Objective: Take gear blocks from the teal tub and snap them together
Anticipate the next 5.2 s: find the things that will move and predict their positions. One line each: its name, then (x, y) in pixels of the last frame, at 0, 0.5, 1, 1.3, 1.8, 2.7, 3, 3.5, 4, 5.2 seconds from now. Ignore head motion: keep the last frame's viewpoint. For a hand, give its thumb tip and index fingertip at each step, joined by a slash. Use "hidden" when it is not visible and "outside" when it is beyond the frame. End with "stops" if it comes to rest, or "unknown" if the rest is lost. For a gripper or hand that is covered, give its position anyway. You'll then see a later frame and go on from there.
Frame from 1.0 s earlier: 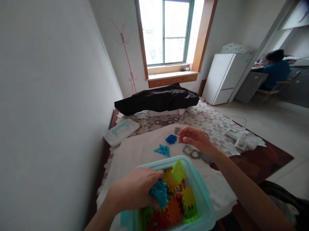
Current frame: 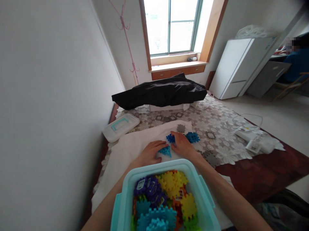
light blue triangular gear blocks: (166, 151) (166, 149) (154, 137) (162, 162) (169, 178) (165, 174) stops
dark blue gear blocks: (171, 138) (169, 137) (169, 139) (171, 134) (174, 132) (183, 156) (186, 179) (188, 200) stops
blue window gear blocks: (193, 137) (193, 137) (193, 137) (193, 137) (193, 137) (193, 137) (193, 137) (193, 137) (185, 140) (190, 132)
left hand: (161, 159)/(169, 146) (161, 151)/(166, 147) (151, 135)/(150, 142) (158, 155)/(153, 164) (165, 176)/(170, 174) (160, 146)/(160, 150) stops
right hand: (174, 144)/(170, 134) (172, 140)/(170, 133) (172, 143)/(170, 138) (172, 137)/(172, 133) (174, 135)/(175, 128) (186, 163)/(175, 148) (190, 184)/(173, 168) (188, 131)/(190, 125) (181, 146)/(182, 138) (186, 132)/(188, 132)

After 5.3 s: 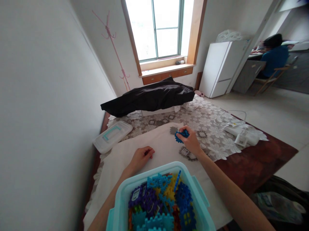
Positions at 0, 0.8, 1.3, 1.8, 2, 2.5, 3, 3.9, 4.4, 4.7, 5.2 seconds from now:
blue window gear blocks: (182, 135) (165, 201) stops
stack of gray gear blocks: (202, 155) (202, 155) (203, 155) (201, 154) (204, 153) (201, 152) (201, 149) (199, 136) (188, 154) (196, 159) (197, 159)
right hand: (177, 133)/(181, 133) (191, 149)/(191, 147) (205, 160)/(205, 155) (202, 159)/(199, 149) (203, 157)/(200, 149) (204, 149)/(206, 146) (200, 151)/(201, 148) (194, 135)/(192, 133) (186, 159)/(183, 148) (193, 165)/(188, 149) (198, 164)/(187, 152)

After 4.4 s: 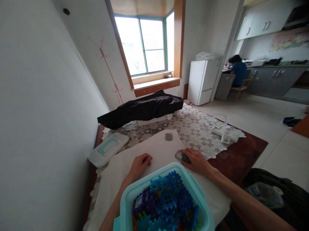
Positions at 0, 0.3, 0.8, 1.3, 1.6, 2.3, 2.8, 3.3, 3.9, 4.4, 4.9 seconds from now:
stack of round teal gear blocks: hidden hidden outside outside outside outside (155, 206) (152, 180) (160, 189) (160, 187) (160, 187)
stack of gray gear blocks: (184, 157) (192, 161) (193, 161) (188, 160) (189, 162) (192, 164) (190, 163) (190, 164) (190, 164) (193, 165) (169, 137)
gray window-frame gear blocks: (180, 155) (186, 158) (188, 159) hidden hidden hidden hidden hidden hidden hidden hidden
left hand: (151, 157)/(152, 163) (151, 157)/(151, 163) (151, 158)/(151, 163) (152, 158)/(152, 163) (152, 159)/(153, 164) (147, 154)/(146, 160) outside (144, 180)/(146, 190) (152, 191)/(161, 192) (154, 170)/(154, 168) (145, 155)/(145, 155)
right hand: (183, 162)/(179, 152) (190, 167)/(184, 152) (194, 165)/(183, 155) (185, 162)/(181, 156) (185, 163)/(185, 162) (187, 166)/(187, 163) (187, 166)/(186, 163) (185, 166)/(185, 162) (186, 169)/(184, 162) (191, 165)/(189, 164) (169, 139)/(167, 137)

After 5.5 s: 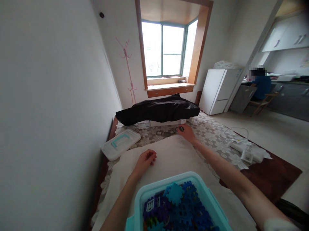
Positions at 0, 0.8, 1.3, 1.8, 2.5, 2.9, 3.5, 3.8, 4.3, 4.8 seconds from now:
stack of gray gear blocks: (181, 129) (174, 129) (171, 131) (165, 134) (165, 138) (166, 136) (183, 142) (180, 141) (178, 141) (167, 137)
right hand: (178, 129)/(178, 128) (171, 131)/(171, 127) (169, 133)/(168, 128) (164, 138)/(163, 133) (165, 142)/(163, 136) (165, 139)/(166, 134) (178, 144)/(178, 140) (177, 142)/(176, 139) (174, 142)/(174, 137) (166, 142)/(166, 136)

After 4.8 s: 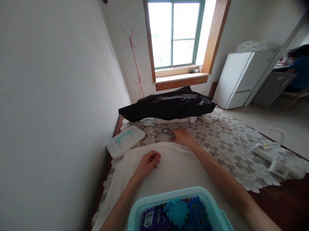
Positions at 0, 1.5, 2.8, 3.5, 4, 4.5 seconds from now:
stack of gray gear blocks: (174, 136) (180, 133) (181, 129) (184, 126) (183, 142) hidden
yellow gear block: hidden (172, 132) (166, 137) stops
right hand: (172, 141)/(172, 134) (174, 126)/(173, 126) (177, 130)/(176, 127) (180, 118)/(179, 118) (180, 119)/(177, 133) unknown

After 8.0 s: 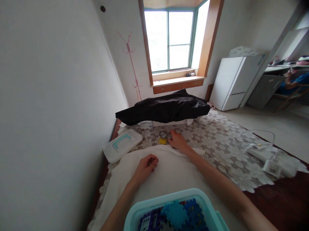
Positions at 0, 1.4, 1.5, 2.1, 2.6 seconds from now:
gray gear blocks with white windows: (168, 135) (162, 131) (164, 130) outside outside
right hand: (171, 139)/(170, 134) (158, 135)/(162, 134) (159, 133)/(163, 133) outside (175, 153)/(173, 148)

